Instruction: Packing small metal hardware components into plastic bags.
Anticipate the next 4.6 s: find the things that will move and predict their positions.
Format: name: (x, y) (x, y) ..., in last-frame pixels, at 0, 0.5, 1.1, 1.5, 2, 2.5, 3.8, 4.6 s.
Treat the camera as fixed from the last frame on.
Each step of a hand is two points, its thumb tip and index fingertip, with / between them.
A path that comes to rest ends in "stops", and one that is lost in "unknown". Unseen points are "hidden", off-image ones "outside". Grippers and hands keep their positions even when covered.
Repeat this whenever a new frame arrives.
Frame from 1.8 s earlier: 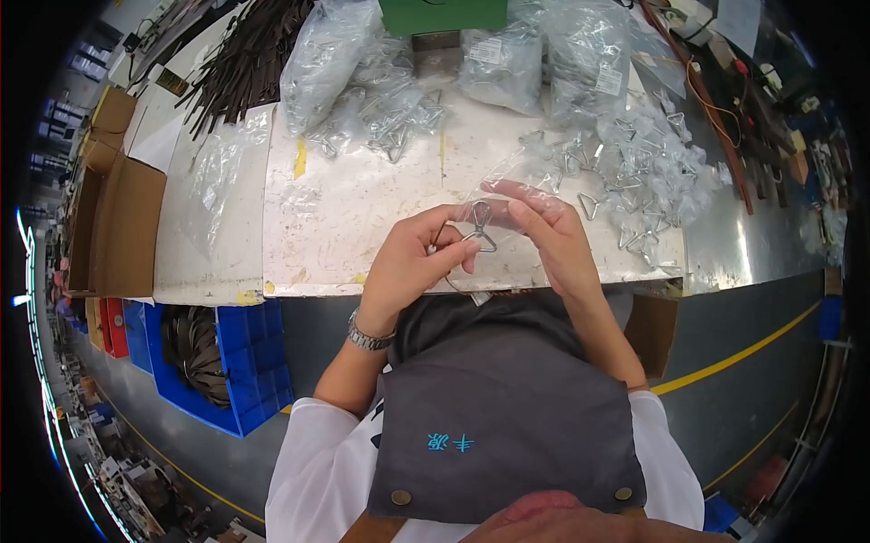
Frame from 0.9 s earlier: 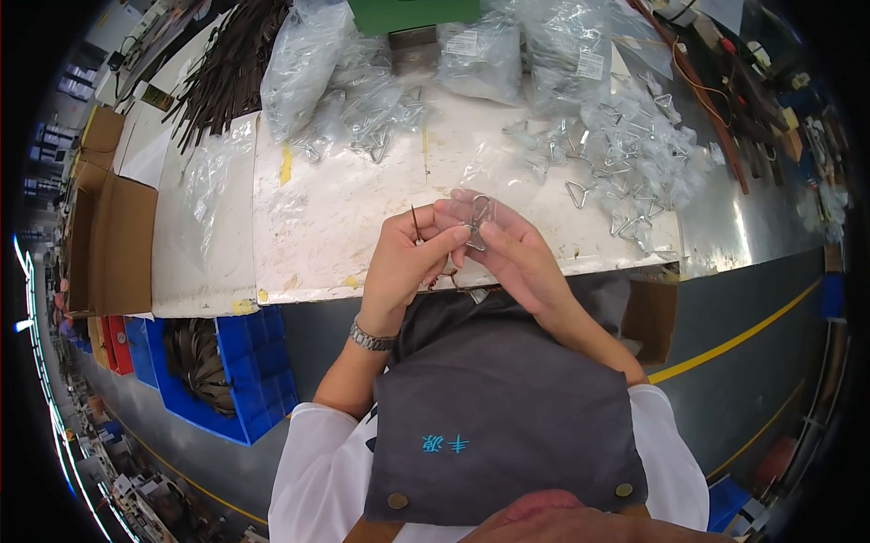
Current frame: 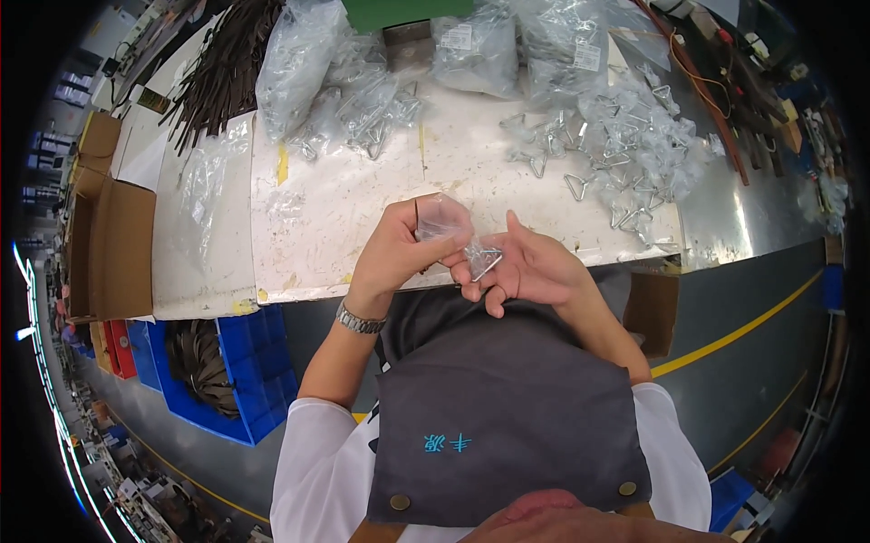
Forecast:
metal swivel clasp in clear bag: (474, 252) (470, 243) (479, 233) (564, 131) hidden hidden hidden hidden
metal swivel clasp in clear bag: hidden hidden hidden (372, 140) (370, 123) (369, 140) (465, 229) (478, 184)
thin pointed tool on braided cord: (416, 221) (374, 236) (417, 213) (442, 201) hidden hidden hidden (434, 214)
left hand: (466, 239)/(468, 232) (360, 195)/(377, 173) (470, 242)/(493, 212) (449, 202)/(464, 197) (373, 128)/(364, 112) (373, 151)/(367, 134) (456, 214)/(457, 209) (458, 203)/(470, 205)
right hand: (491, 232)/(454, 261) (486, 240)/(466, 257) (493, 237)/(488, 225) (559, 159)/(558, 137) (522, 186)/(518, 159) (484, 216)/(475, 203) (465, 230)/(465, 227) (504, 166)/(481, 163)

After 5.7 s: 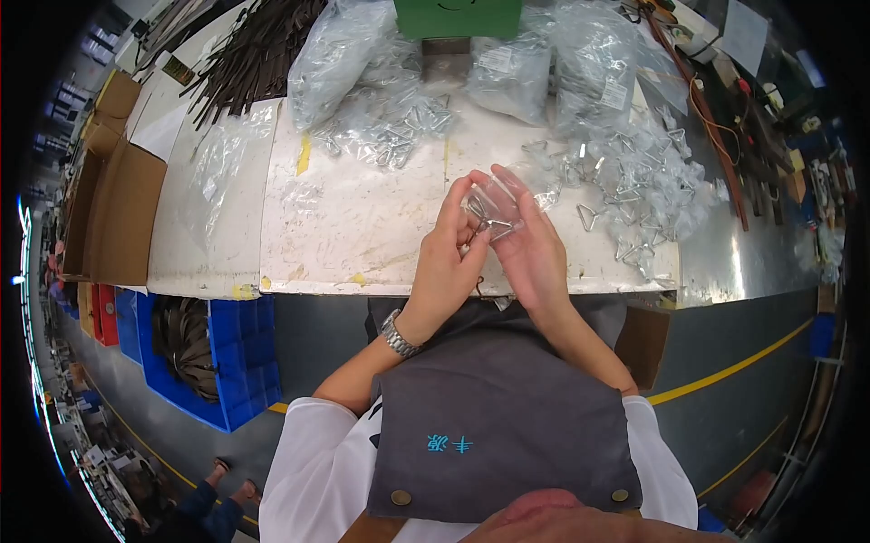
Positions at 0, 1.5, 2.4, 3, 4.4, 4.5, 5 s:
metal swivel clasp in clear bag: (488, 219) (485, 236) (494, 226) (477, 251) (493, 241) (491, 233) (585, 156)
thin pointed tool on braided cord: (464, 247) (433, 235) (440, 244) (436, 228) (499, 229) (494, 218) (458, 205)
left hand: (488, 236)/(466, 178) (467, 236)/(468, 194) (476, 231)/(473, 225) (474, 240)/(480, 233) (481, 249)/(495, 221) (483, 238)/(497, 219) (393, 165)/(385, 152)
right hand: (535, 191)/(496, 168) (497, 226)/(475, 199) (498, 227)/(477, 225) (485, 257)/(464, 269) (499, 256)/(496, 248) (503, 246)/(500, 236) (585, 179)/(597, 146)

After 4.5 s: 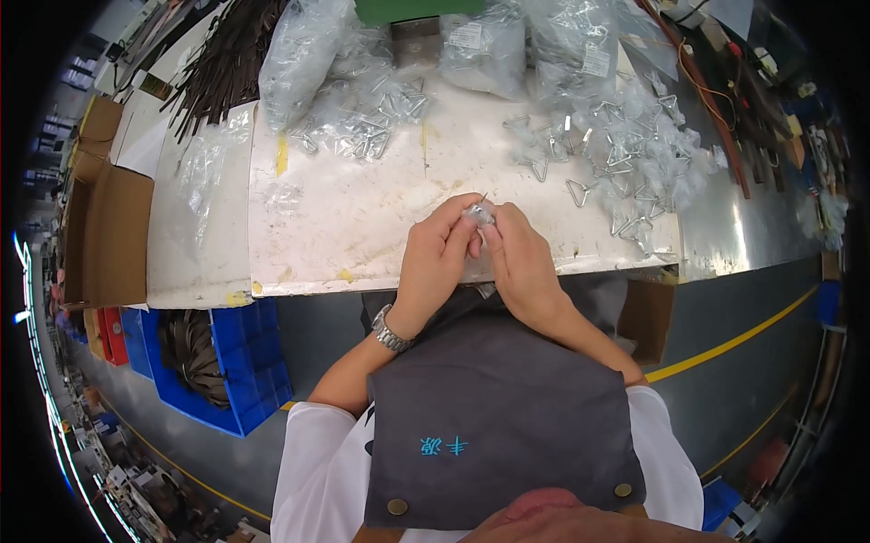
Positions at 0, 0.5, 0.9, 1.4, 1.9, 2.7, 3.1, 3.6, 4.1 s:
metal swivel clasp in clear bag: (480, 217) (573, 130) hidden hidden hidden hidden hidden hidden hidden
metal swivel clasp in clear bag: hidden (373, 136) (449, 182) (472, 202) (478, 205) (482, 212) (485, 217) (488, 221) (490, 214)
thin pointed tool on braided cord: (481, 201) (442, 190) (411, 182) (436, 192) (431, 206) (433, 218) (434, 224) (426, 224) (391, 206)
left hand: (471, 223)/(484, 201) (376, 155)/(366, 142) (430, 192)/(438, 186) (457, 190)/(456, 191) (461, 199)/(465, 201) (484, 219)/(489, 222) (477, 233)/(479, 226) (470, 225)/(472, 218) (437, 198)/(446, 195)
right hand: (492, 229)/(489, 219) (576, 154)/(585, 118) (486, 196)/(478, 172) (483, 193)/(477, 200) (486, 182)/(484, 190) (496, 188)/(468, 181) (508, 176)/(462, 189) (486, 210)/(457, 211) (505, 203)/(476, 214)

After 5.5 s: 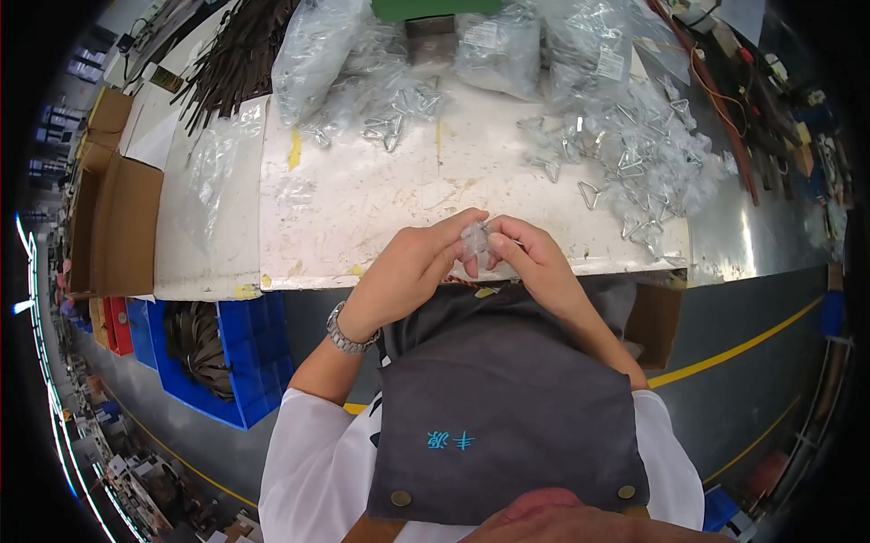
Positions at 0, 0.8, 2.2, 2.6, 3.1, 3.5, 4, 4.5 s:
metal swivel clasp in clear bag: (476, 243) (479, 223) hidden hidden hidden hidden hidden hidden
metal swivel clasp in clear bag: hidden hidden (467, 197) (484, 193) (496, 189) (490, 188) (488, 203) (493, 196)
thin pointed tool on braided cord: (469, 235) (459, 209) (425, 182) (426, 196) (427, 202) (429, 202) (439, 212) (440, 209)
left hand: (461, 248)/(487, 213) (460, 219)/(472, 199) (460, 190)/(470, 171) (460, 196)/(463, 181) (466, 205)/(470, 194) (460, 195)/(470, 191) (476, 208)/(484, 204) (478, 204)/(481, 208)
right hand: (494, 238)/(481, 245) (483, 238)/(472, 215) (484, 191)/(482, 198) (501, 190)/(500, 191) (509, 190)/(514, 190) (509, 184)/(507, 183) (511, 185)/(512, 192) (513, 180)/(502, 186)

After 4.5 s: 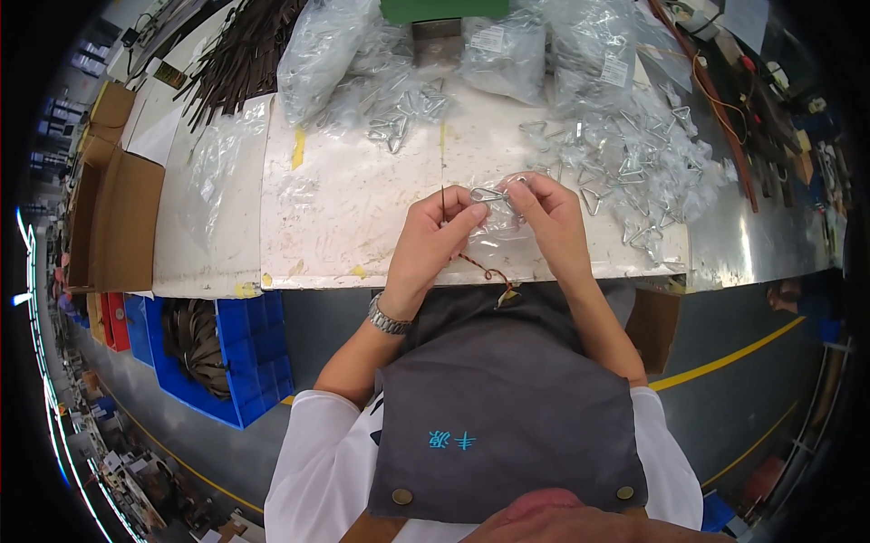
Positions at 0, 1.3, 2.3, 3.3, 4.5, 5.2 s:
metal swivel clasp in clear bag: (496, 200) (506, 199) (502, 209) (491, 240) (494, 249) (599, 173)
thin pointed tool on braided cord: (443, 212) (467, 213) (443, 219) (445, 214) (482, 241) hidden
left hand: (481, 207)/(483, 212) (508, 209)/(504, 210) (488, 220)/(490, 207) (487, 225)/(494, 219) (472, 252)/(495, 219) (436, 178)/(443, 170)
right hand: (517, 184)/(505, 190) (534, 175)/(513, 171) (540, 168)/(489, 169) (501, 233)/(486, 265) (498, 246)/(489, 261) (601, 154)/(603, 141)

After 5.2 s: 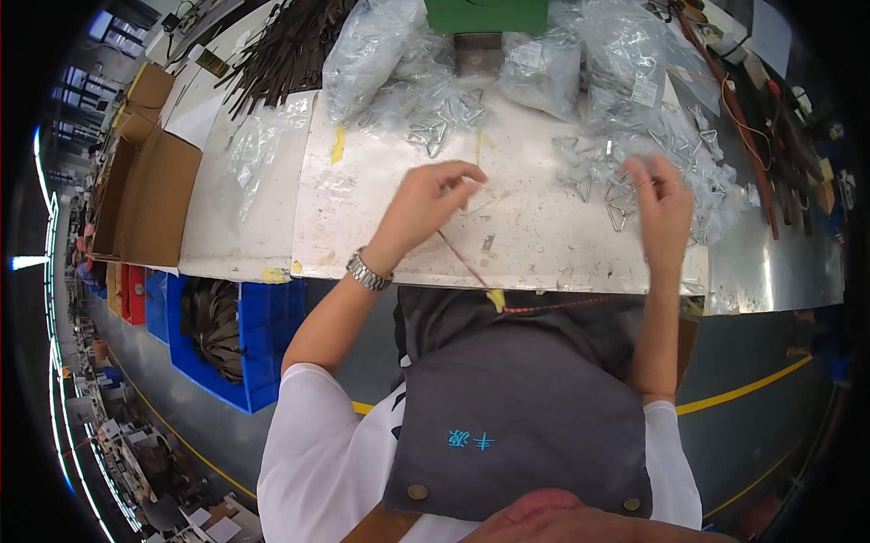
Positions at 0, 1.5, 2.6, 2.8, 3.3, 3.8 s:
metal swivel clasp in clear bag: hidden (512, 234) (529, 192) (533, 194) (521, 198) (533, 195)
thin pointed tool on braided cord: hidden (475, 210) (492, 222) (496, 220) (479, 224) (486, 220)
left hand: (470, 184)/(477, 177) (514, 215)/(512, 212) (524, 219)/(540, 215) (529, 214)/(544, 211) (523, 210)/(527, 209) (525, 213)/(536, 208)
right hand: (628, 172)/(630, 160) (520, 232)/(516, 219) (556, 177)/(529, 168) (558, 180)/(528, 164) (540, 192)/(522, 173) (552, 189)/(535, 158)

